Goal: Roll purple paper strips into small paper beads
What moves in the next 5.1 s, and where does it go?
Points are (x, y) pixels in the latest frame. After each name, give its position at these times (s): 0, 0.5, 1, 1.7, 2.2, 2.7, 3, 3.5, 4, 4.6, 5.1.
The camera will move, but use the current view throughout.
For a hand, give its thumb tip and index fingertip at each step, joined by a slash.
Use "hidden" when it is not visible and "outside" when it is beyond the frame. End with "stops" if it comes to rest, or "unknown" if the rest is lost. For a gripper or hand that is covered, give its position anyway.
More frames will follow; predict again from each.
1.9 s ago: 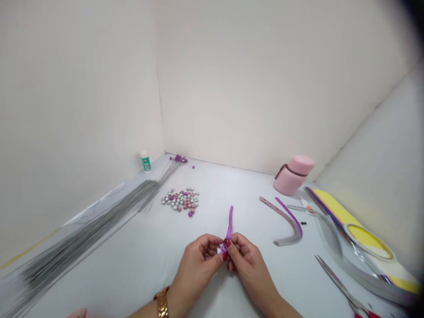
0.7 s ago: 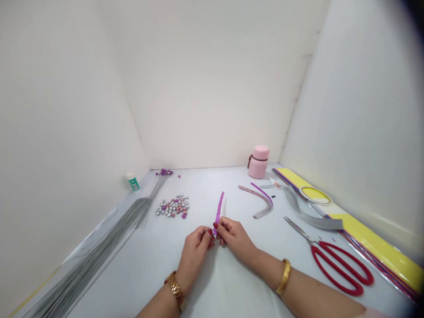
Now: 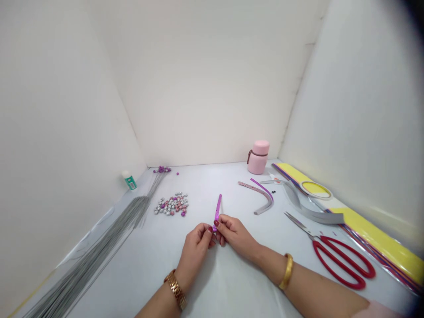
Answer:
purple paper strip: (217, 215) (217, 213) (214, 213) (214, 213) (217, 205) (214, 214) (215, 214) (216, 213) (216, 212) (217, 210) (210, 214)
left hand: (212, 227)/(217, 237) (211, 229)/(215, 237) (211, 228)/(217, 231) (210, 231)/(219, 231) (214, 228)/(218, 233) (216, 233)/(216, 230) (216, 231)/(215, 228) (214, 228)/(214, 226) (215, 228)/(213, 225) (215, 230)/(217, 232) (213, 226)/(214, 228)

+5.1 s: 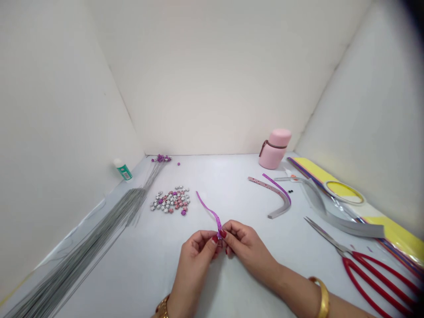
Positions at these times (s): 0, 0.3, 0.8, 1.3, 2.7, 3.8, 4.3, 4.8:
purple paper strip: (217, 221) (215, 221) (219, 231) (219, 226) (223, 242) (218, 242) (220, 241) (218, 234)
left hand: (221, 237)/(222, 239) (219, 236)/(220, 241) (222, 238)/(223, 246) (215, 235)/(217, 243) (217, 234)/(221, 234) (214, 235)/(216, 241) (212, 243)/(221, 236) (217, 236)/(222, 234)
right hand: (221, 231)/(224, 242) (221, 233)/(223, 242) (228, 232)/(217, 228) (220, 240)/(215, 246) (221, 241)/(220, 248) (217, 238)/(218, 249) (219, 237)/(217, 250) (219, 236)/(217, 246)

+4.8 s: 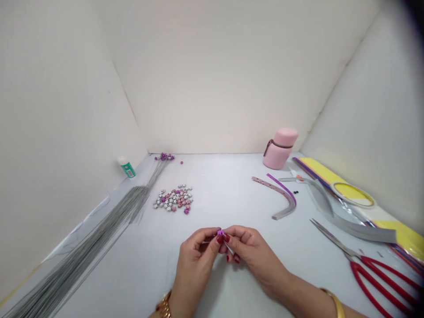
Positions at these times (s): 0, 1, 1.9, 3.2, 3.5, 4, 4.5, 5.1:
right hand: (222, 236)/(220, 246) (223, 232)/(217, 238) (222, 236)/(220, 249) (223, 234)/(219, 248) (223, 232)/(217, 240) (220, 236)/(219, 247) stops

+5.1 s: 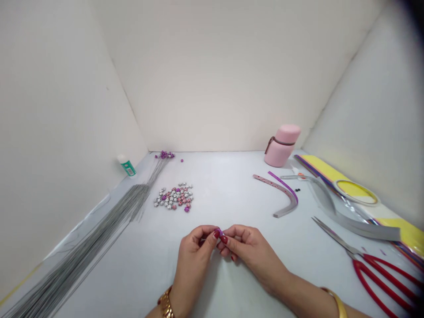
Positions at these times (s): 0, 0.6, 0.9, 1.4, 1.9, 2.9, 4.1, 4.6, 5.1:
left hand: (219, 231)/(222, 235) (217, 239)/(225, 230) (217, 231)/(218, 225) (216, 231)/(213, 222) (218, 241)/(226, 230) (219, 240)/(228, 236) (216, 232)/(218, 231) (216, 236)/(222, 234) (219, 236)/(223, 232)
right hand: (222, 236)/(220, 243) (223, 232)/(217, 235) (223, 235)/(215, 236) (220, 236)/(218, 238) (224, 232)/(221, 244) (223, 231)/(222, 244) (219, 240)/(217, 251) (223, 235)/(220, 245) (224, 234)/(220, 241)

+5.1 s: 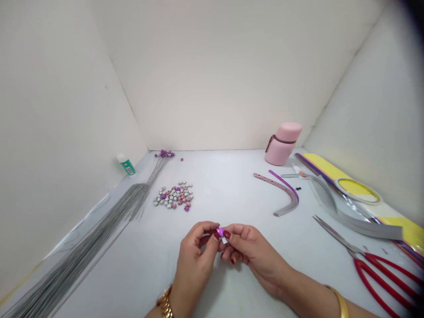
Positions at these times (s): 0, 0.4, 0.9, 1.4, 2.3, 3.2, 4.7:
right hand: (224, 233)/(220, 240) (221, 235)/(220, 246) (221, 237)/(222, 246) (224, 232)/(226, 243) (223, 239)/(222, 232) (225, 235)/(220, 234) (223, 233)/(227, 231)

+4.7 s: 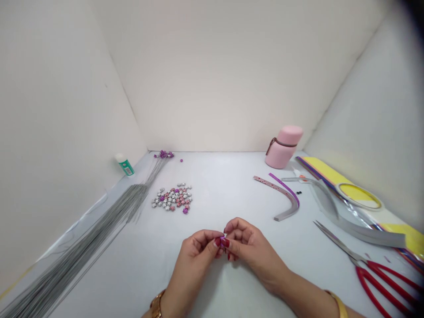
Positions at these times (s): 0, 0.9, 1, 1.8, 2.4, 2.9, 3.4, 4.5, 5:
left hand: (222, 239)/(226, 240) (225, 243)/(230, 235) (225, 242)/(229, 235) (223, 238)/(227, 242) (223, 238)/(227, 236) (223, 237)/(223, 236) (220, 240)/(224, 237) (217, 246)/(224, 244) (220, 246)/(227, 245)
right hand: (223, 239)/(227, 236) (226, 233)/(226, 247) (226, 233)/(226, 247) (226, 239)/(225, 249) (226, 238)/(225, 246) (225, 242)/(216, 239) (227, 240)/(216, 236) (229, 243)/(214, 238) (229, 246)/(216, 238)

